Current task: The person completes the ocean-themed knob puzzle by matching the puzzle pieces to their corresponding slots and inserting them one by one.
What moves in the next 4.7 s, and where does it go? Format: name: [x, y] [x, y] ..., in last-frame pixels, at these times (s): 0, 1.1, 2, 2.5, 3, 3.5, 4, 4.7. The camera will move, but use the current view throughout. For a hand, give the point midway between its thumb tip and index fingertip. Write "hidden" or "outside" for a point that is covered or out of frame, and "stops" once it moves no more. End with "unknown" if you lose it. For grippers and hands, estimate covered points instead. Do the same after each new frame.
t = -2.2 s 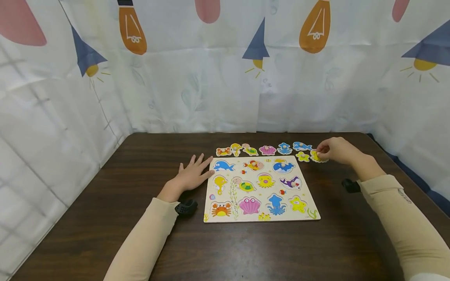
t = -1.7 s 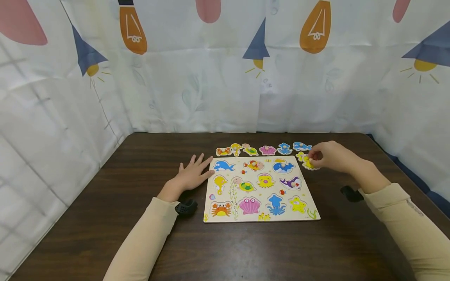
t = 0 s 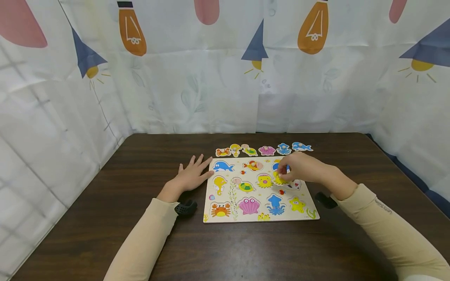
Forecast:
yellow octopus puzzle piece: [281, 178] [266, 181] stops
right hand: [275, 181] [258, 183] [257, 183] [257, 183] [263, 172] [280, 154] [293, 146] [295, 156]

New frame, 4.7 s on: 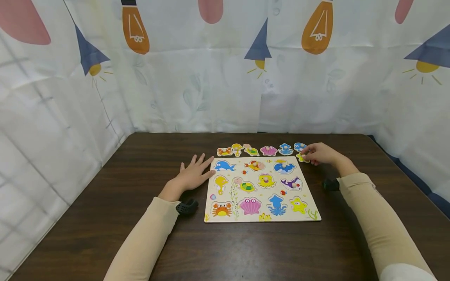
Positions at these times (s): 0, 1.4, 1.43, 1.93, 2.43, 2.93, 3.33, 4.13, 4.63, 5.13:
yellow starfish puzzle piece: [304, 158] [304, 155] [304, 154] [301, 156] [295, 166] [288, 179] [289, 191] [298, 205] stops
right hand: [297, 156] [298, 155] [298, 155] [296, 157] [291, 167] [283, 182] [284, 194] [290, 209] stops

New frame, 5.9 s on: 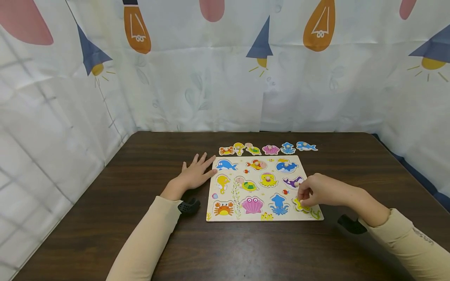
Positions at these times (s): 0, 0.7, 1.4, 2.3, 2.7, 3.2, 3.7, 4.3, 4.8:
right hand: [294, 208] [294, 209] [294, 207] [300, 152] [292, 144] [286, 145] stops

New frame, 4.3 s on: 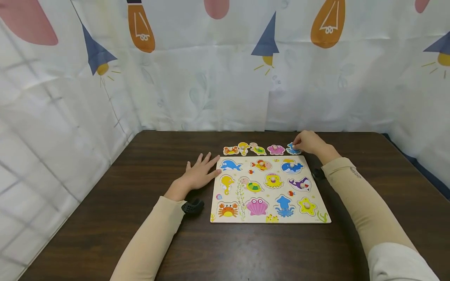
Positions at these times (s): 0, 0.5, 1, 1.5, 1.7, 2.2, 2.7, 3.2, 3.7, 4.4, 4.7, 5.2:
blue squid puzzle piece: [293, 148] [294, 147] [293, 147] [292, 154] [291, 158] [287, 174] [286, 188] [286, 203] stops
right hand: [289, 147] [289, 144] [288, 145] [286, 153] [286, 159] [282, 177] [281, 191] [281, 205] [279, 208] stops

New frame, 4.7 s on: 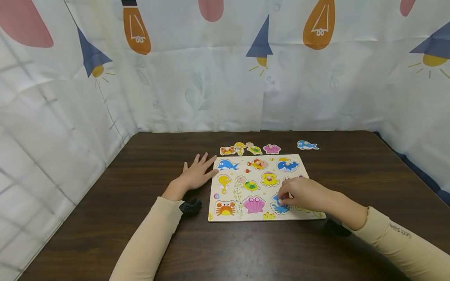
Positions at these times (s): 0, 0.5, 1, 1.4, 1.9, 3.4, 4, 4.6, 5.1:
light blue whale puzzle piece: [307, 145] [307, 145] [307, 145] [307, 145] [307, 145] [306, 146] [306, 145] [305, 142] [299, 140]
right hand: [273, 206] [275, 205] [286, 185] [294, 161] [303, 137] [302, 145] [302, 145] [301, 142] [295, 140]

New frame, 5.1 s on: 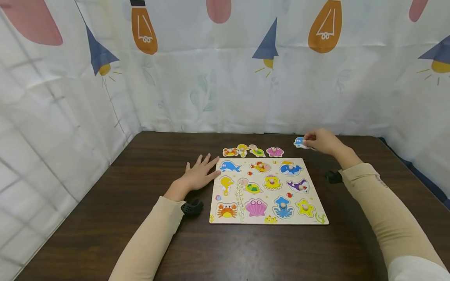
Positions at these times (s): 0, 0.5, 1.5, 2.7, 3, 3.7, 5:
light blue whale puzzle piece: [303, 143] [282, 146] [241, 159] [229, 166] stops
right hand: [299, 143] [278, 146] [234, 161] [222, 167] [221, 167] [222, 167] [232, 153]

